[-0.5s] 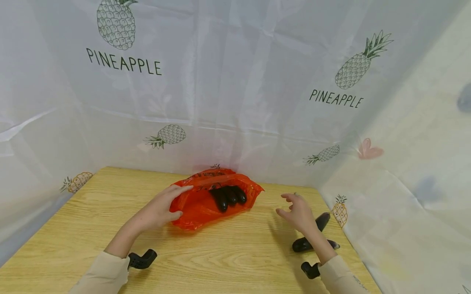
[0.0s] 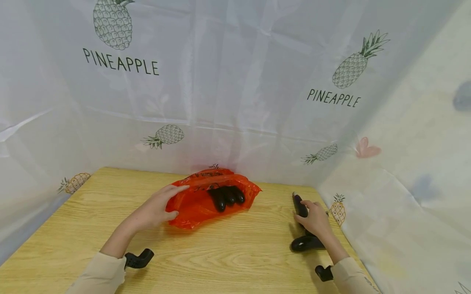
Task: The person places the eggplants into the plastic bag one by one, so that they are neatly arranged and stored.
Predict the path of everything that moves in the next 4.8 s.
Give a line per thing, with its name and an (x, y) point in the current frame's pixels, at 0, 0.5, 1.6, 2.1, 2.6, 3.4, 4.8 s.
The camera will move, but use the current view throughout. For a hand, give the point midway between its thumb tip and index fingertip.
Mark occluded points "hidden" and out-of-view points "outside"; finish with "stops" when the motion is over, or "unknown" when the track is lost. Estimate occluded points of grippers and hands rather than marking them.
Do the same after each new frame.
dark purple eggplant: (300, 207) (298, 209) (290, 207) (290, 206) (288, 204) (270, 200) (232, 205)
right hand: (301, 211) (300, 215) (296, 213) (296, 212) (293, 210) (277, 208) (236, 214)

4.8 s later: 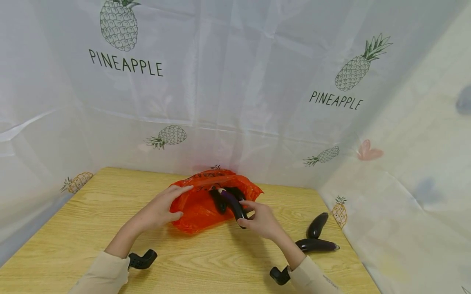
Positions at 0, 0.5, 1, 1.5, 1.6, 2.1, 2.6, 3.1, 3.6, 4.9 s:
dark purple eggplant: (234, 206) (229, 206) (224, 205) (219, 204) (217, 204) (212, 204) stops
right hand: (238, 215) (233, 214) (228, 213) (220, 210) (219, 210) (215, 211) (214, 213) (213, 210) (212, 208) (248, 206)

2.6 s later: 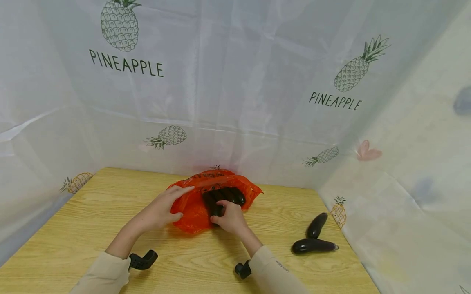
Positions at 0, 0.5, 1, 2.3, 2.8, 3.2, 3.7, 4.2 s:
right hand: (214, 213) (213, 210) (212, 208) (247, 206) (288, 209) (311, 218) (318, 224) (315, 225)

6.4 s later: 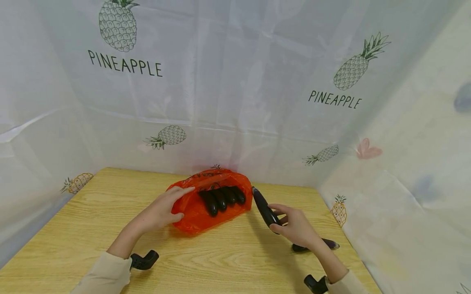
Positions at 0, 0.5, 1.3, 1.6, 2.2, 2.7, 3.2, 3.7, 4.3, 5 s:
dark purple eggplant: (266, 209) (251, 212) (222, 212) (215, 210) (207, 210) (204, 209) (203, 209) (202, 209) (200, 206) (199, 206)
right hand: (271, 219) (256, 222) (226, 221) (218, 219) (210, 219) (206, 220) (207, 220) (206, 220) (203, 215) (203, 213)

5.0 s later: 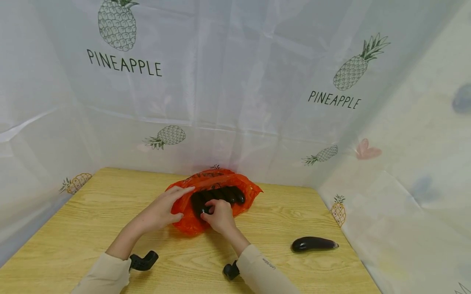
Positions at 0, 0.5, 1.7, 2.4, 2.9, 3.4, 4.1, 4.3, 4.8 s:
dark purple eggplant: (313, 243) (313, 243) (313, 243) (309, 237) (306, 233) (304, 228) (298, 224) stops
right hand: (202, 213) (214, 213) (299, 234) (296, 242) (298, 243) (300, 237) (301, 233) stops

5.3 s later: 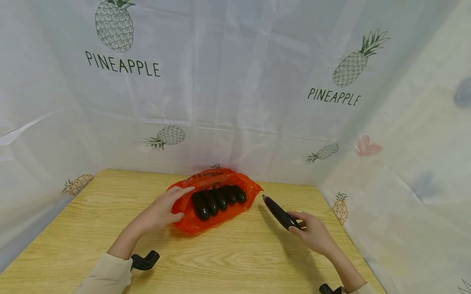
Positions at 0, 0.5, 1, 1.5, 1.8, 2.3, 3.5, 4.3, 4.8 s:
dark purple eggplant: (281, 215) (261, 213) (235, 212) (216, 211) (208, 213) (198, 216) (192, 215) stops
right hand: (290, 225) (271, 223) (242, 221) (221, 219) (212, 219) (202, 222) (195, 222) (191, 217) (197, 218)

